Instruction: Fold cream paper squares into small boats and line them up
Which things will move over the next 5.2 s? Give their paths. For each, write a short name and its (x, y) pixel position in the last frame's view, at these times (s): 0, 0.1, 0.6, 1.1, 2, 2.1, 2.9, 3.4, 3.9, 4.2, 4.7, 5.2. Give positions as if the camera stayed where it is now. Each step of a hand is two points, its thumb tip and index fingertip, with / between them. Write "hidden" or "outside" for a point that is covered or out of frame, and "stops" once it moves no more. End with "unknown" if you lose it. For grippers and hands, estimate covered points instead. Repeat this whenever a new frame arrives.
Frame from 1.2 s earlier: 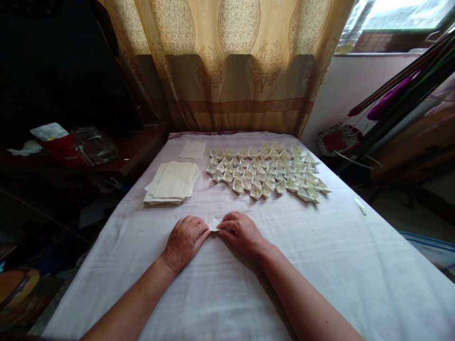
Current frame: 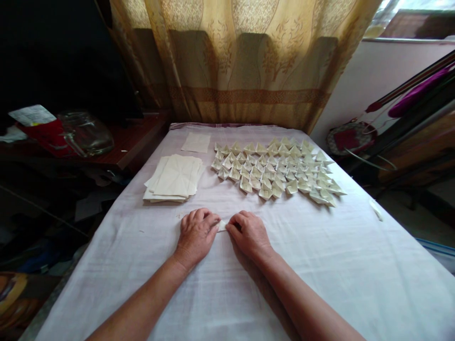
folded cream paper boat: (222, 226) (222, 226) (222, 225) (221, 225) (220, 223) (220, 224) (221, 229) (219, 235) (219, 235) (216, 230) (219, 232) (219, 234)
left hand: (214, 227)/(218, 221) (215, 227)/(220, 222) (215, 225)/(219, 222) (214, 223)/(219, 221) (214, 216)/(217, 215) (212, 225)/(216, 221) (215, 229)/(216, 228) (218, 234)/(214, 238) (217, 234)/(210, 239) (220, 232)/(215, 237) (215, 228)/(213, 237) (217, 233)/(214, 244)
right hand: (229, 224)/(230, 228) (230, 224)/(230, 228) (229, 223)/(230, 226) (225, 225)/(228, 224) (231, 224)/(228, 226) (231, 224)/(229, 225) (226, 229)/(223, 231) (219, 233)/(222, 239) (223, 231)/(225, 240) (221, 229)/(221, 235) (230, 228)/(227, 236) (222, 232)/(224, 241)

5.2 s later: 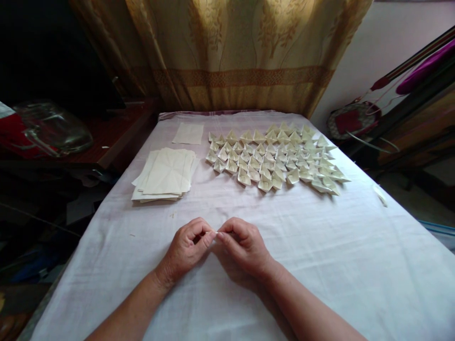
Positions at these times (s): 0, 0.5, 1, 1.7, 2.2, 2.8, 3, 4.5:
left hand: (214, 233)/(211, 245) (208, 229)/(204, 243) (213, 231)/(208, 240) (212, 232)/(211, 224) (216, 230)/(213, 226) (216, 229)/(213, 227) (214, 231)/(212, 226) (213, 234)/(217, 225)
right hand: (219, 233)/(221, 242) (224, 231)/(223, 239) (221, 232)/(218, 236) (228, 224)/(227, 236) (225, 229)/(221, 218) (225, 229)/(222, 220) (224, 232)/(221, 221) (220, 233)/(215, 222)

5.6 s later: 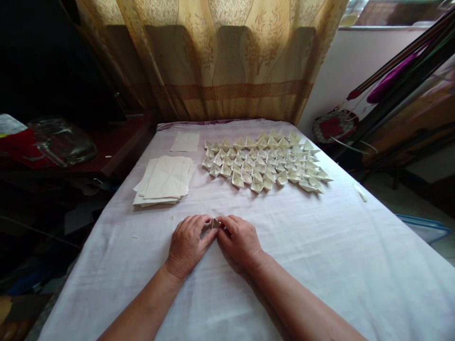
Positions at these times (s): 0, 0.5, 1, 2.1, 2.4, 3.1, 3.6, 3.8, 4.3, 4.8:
left hand: (214, 228)/(212, 222) (210, 229)/(213, 226) (211, 232)/(216, 228) (206, 246)/(219, 235) (202, 247)/(219, 239) (203, 243)/(219, 238) (212, 237)/(215, 231) (212, 238)/(215, 230) (212, 228)/(212, 229) (211, 230)/(212, 235)
right hand: (220, 228)/(215, 225) (222, 228)/(216, 226) (222, 231)/(218, 232) (220, 232)/(216, 235) (222, 233)/(212, 230) (222, 231)/(215, 229) (217, 236)/(213, 229) (215, 234)/(213, 230) (216, 237)/(216, 229) (220, 228)/(221, 233)

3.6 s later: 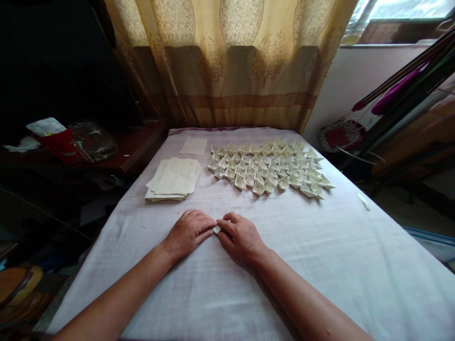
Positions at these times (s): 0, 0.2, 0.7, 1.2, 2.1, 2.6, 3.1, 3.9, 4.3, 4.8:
left hand: (214, 232)/(217, 227) (214, 233)/(217, 226) (214, 223)/(214, 225) (213, 225)/(214, 230) (216, 224)/(215, 229) (213, 221)/(210, 227) (212, 223)/(212, 224) (216, 229)/(214, 236) (213, 225)/(214, 230) (211, 227)/(213, 227)
right hand: (219, 232)/(215, 226) (216, 229)/(215, 227) (217, 233)/(218, 226) (221, 224)/(222, 229) (224, 219)/(223, 224) (220, 224)/(223, 234) (219, 230)/(224, 238) (220, 225)/(220, 231) (219, 225)/(220, 231) (218, 226)/(216, 232)

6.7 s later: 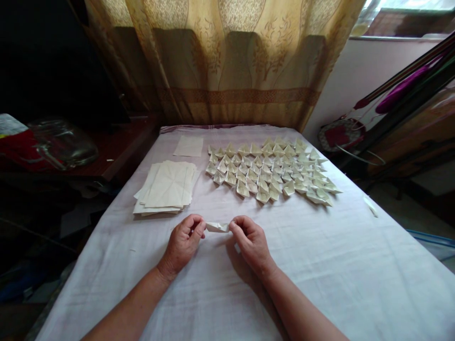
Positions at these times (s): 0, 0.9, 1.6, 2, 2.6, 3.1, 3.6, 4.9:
folded cream paper boat: (218, 227) (217, 235) (214, 230) (215, 234) (214, 236) (214, 236) (214, 236) (218, 236)
left hand: (205, 223)/(205, 229) (217, 243)/(218, 238) (211, 233)/(206, 230) (215, 235)/(211, 230) (214, 232)/(212, 234) (215, 231)/(213, 232) (218, 230)/(214, 231) (221, 237)/(215, 242)
right hand: (231, 224)/(231, 232) (228, 231)/(224, 234) (228, 229)/(228, 238) (221, 237)/(220, 242) (219, 236)/(225, 251) (217, 230)/(219, 250) (219, 230)/(223, 250) (217, 237)/(223, 246)

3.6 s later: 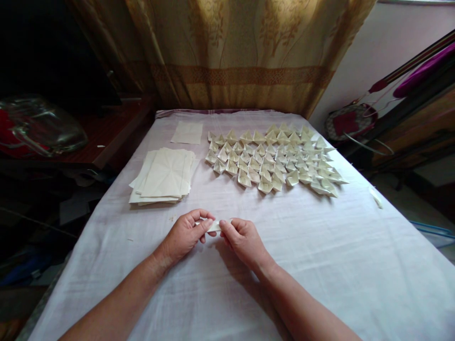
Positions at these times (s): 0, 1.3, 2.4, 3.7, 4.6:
left hand: (218, 221)/(214, 222) (221, 229)/(214, 232) (211, 220)/(211, 223) (217, 235)/(215, 223) (226, 231)/(218, 229)
right hand: (219, 221)/(223, 240) (217, 228)/(223, 236) (223, 228)/(216, 223) (222, 225)/(220, 229) (224, 231)/(226, 231)

